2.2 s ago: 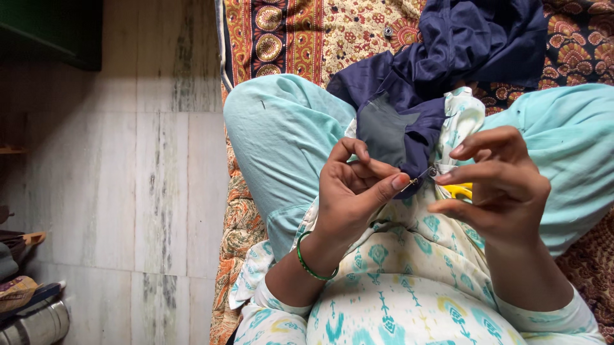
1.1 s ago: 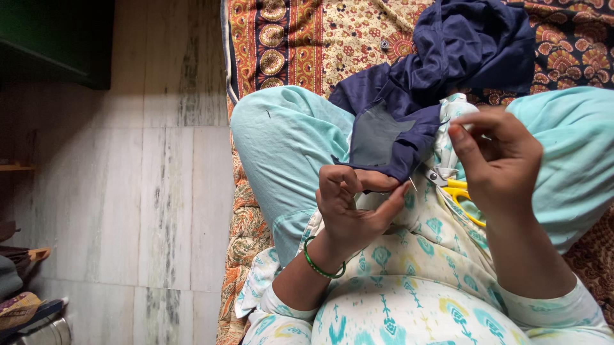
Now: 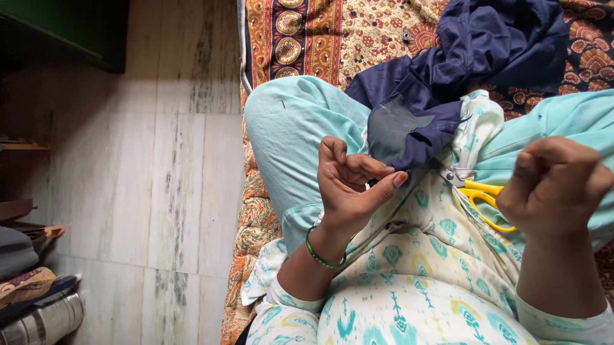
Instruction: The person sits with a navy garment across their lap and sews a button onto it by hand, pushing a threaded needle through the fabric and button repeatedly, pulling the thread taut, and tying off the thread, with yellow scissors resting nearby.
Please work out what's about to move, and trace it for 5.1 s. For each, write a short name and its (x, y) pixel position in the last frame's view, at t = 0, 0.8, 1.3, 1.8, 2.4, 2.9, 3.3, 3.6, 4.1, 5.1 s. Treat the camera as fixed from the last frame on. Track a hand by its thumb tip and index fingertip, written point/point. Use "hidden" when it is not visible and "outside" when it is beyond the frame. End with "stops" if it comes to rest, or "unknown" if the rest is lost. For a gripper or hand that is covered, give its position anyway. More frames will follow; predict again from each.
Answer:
navy garment: (427, 91) (429, 96) (427, 96) (428, 90) (428, 85) (437, 91) (437, 96) (439, 88) (431, 87) (431, 90)
left hand: (398, 180)/(352, 160) (406, 202)/(389, 148) (409, 206)/(389, 137) (425, 211)/(397, 135) (408, 196)/(398, 137) (400, 191)/(399, 205) (420, 191)/(417, 173) (424, 198)/(422, 183) (411, 194)/(414, 191) (417, 193)/(421, 193)
right hand: (521, 147)/(540, 148) (448, 171)/(451, 167) (440, 181)/(443, 179) (440, 136)/(432, 124) (416, 193)/(388, 172) (434, 182)/(448, 178) (433, 171)/(453, 159) (444, 148)/(440, 134) (459, 163)/(457, 162) (466, 195)/(450, 178)

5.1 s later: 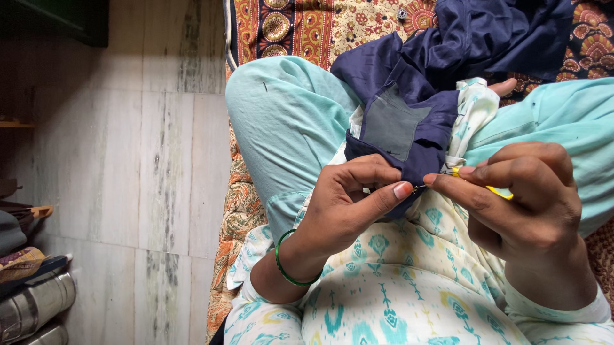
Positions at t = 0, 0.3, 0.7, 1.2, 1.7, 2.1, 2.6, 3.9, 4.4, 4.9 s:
navy garment: (420, 77) (417, 77) (421, 75) (421, 71) (423, 75) (426, 76) (428, 74) (423, 84) (432, 85) (440, 81)
threaded sewing needle: (422, 186) (421, 189) (420, 186) (421, 183) (429, 189) (433, 190) (436, 189) (439, 212) (436, 183) (434, 177)
left hand: (401, 191)/(406, 191) (404, 193)/(408, 194) (406, 190)/(407, 191) (409, 187)/(410, 189) (414, 192)/(414, 195) (420, 193)/(422, 194) (424, 194)/(425, 195) (422, 209)/(426, 209) (422, 186)/(421, 185) (427, 176)/(421, 172)
right hand: (456, 192)/(438, 175) (449, 187)/(438, 175) (459, 183)/(436, 170) (465, 188)/(437, 171) (461, 192)/(442, 176) (468, 194)/(446, 179) (465, 191)/(450, 175) (454, 211)/(460, 186) (438, 211)/(466, 176) (451, 193)/(452, 180)

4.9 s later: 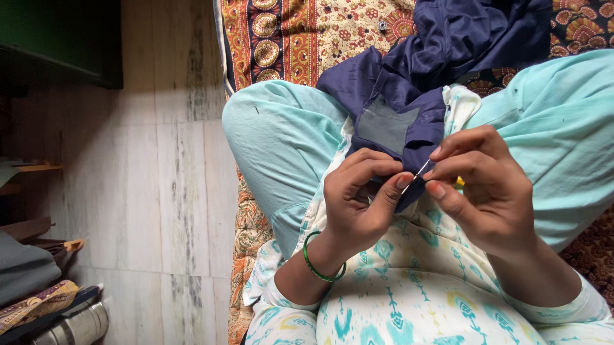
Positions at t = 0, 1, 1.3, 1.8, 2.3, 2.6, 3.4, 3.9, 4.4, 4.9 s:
navy garment: (409, 86) (413, 81) (419, 79) (416, 75) (408, 76) (403, 76) (387, 80) (383, 75) (385, 80) (384, 83)
left hand: (408, 176)/(403, 172) (403, 171)/(393, 168) (409, 170)/(398, 166) (416, 175)/(407, 174) (392, 166)/(388, 162) (384, 163)/(379, 159) (369, 168)/(358, 143) (400, 200)/(390, 151) (394, 190)/(365, 129) (390, 197)/(367, 125)
right hand: (433, 190)/(433, 178) (421, 178)/(415, 151) (426, 197)/(427, 148) (433, 187)/(441, 180) (473, 143)/(486, 136) (448, 141)/(468, 133) (421, 71)/(422, 65) (386, 121)/(382, 117) (416, 111)/(422, 105) (389, 126)/(394, 124)

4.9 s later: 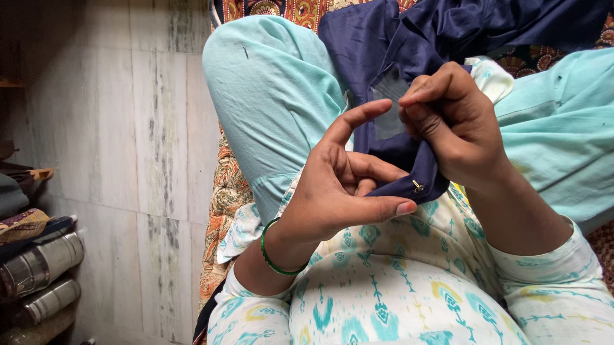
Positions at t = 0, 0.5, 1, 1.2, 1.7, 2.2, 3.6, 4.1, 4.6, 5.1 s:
navy garment: (418, 52) (422, 47) (439, 59) (441, 57) (440, 61) (436, 62) (445, 50) (450, 46) (444, 47) (445, 50)
threaded sewing needle: hidden hidden (442, 202) (448, 208) (452, 229) (450, 220) hidden hidden hidden hidden
left hand: (402, 206)/(385, 105) (404, 188)/(368, 94) (424, 197)/(380, 94) (430, 202)/(388, 96) (438, 223)/(429, 108) (439, 204)/(422, 98) (417, 167)/(395, 154) (414, 168)/(362, 125) (403, 151)/(348, 120) (392, 142)/(337, 125)
right hand: (411, 109)/(418, 109) (448, 181)/(459, 162) (470, 205)/(457, 188) (477, 215)/(461, 194) (471, 235)/(467, 210) (470, 233)/(485, 199) (473, 146)/(485, 141) (438, 198)/(436, 152) (428, 229)/(441, 229) (484, 181)/(497, 172)

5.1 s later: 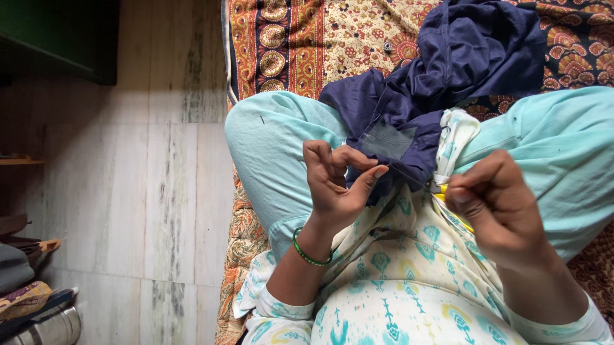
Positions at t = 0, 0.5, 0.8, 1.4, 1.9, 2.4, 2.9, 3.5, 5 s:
navy garment: (411, 100) (411, 96) (414, 93) (415, 94) (404, 92) (403, 90) (404, 86) (398, 97) (398, 102)
threaded sewing needle: hidden hidden hidden hidden (417, 174) (414, 185) (422, 185) (433, 186) (425, 216)
left hand: (382, 169)/(337, 158) (378, 184)/(363, 167) (402, 216)/(394, 181) (407, 208)/(392, 149) (409, 205)/(379, 136) (406, 204)/(378, 129) (399, 192)/(363, 122) (405, 206)/(412, 186) (410, 224)/(410, 194)
right hand: (457, 193)/(465, 185) (472, 148)/(468, 137) (438, 167)/(403, 152) (449, 182)/(445, 183) (442, 201)/(440, 202) (442, 195)/(447, 208) (435, 160)/(414, 160) (444, 176)/(445, 165) (438, 209)/(430, 200)

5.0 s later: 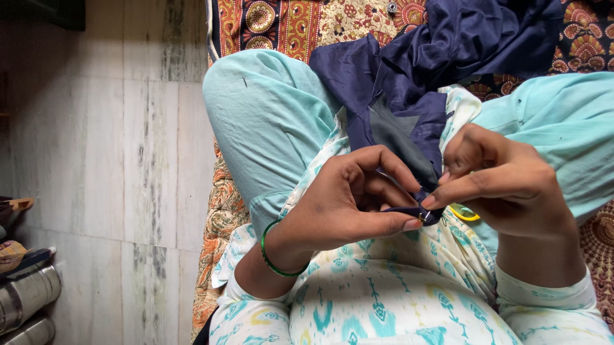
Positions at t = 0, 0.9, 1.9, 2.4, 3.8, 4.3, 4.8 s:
navy garment: (407, 80) (429, 79) (422, 79) (424, 80) (422, 81) (422, 79) (420, 77)
threaded sewing needle: (425, 213) (427, 187) hidden hidden hidden hidden hidden
left hand: (408, 223)/(411, 189) (418, 204)/(426, 172) (406, 184)/(416, 172) (406, 191)/(409, 169) (374, 163)/(361, 132) (399, 204)/(400, 151) (393, 180)/(381, 123)
right hand: (439, 205)/(433, 196) (446, 197)/(449, 173) (439, 176)/(447, 169) (422, 189)/(427, 191) (455, 188)/(465, 178) (418, 164)/(389, 170) (411, 161)/(416, 165)

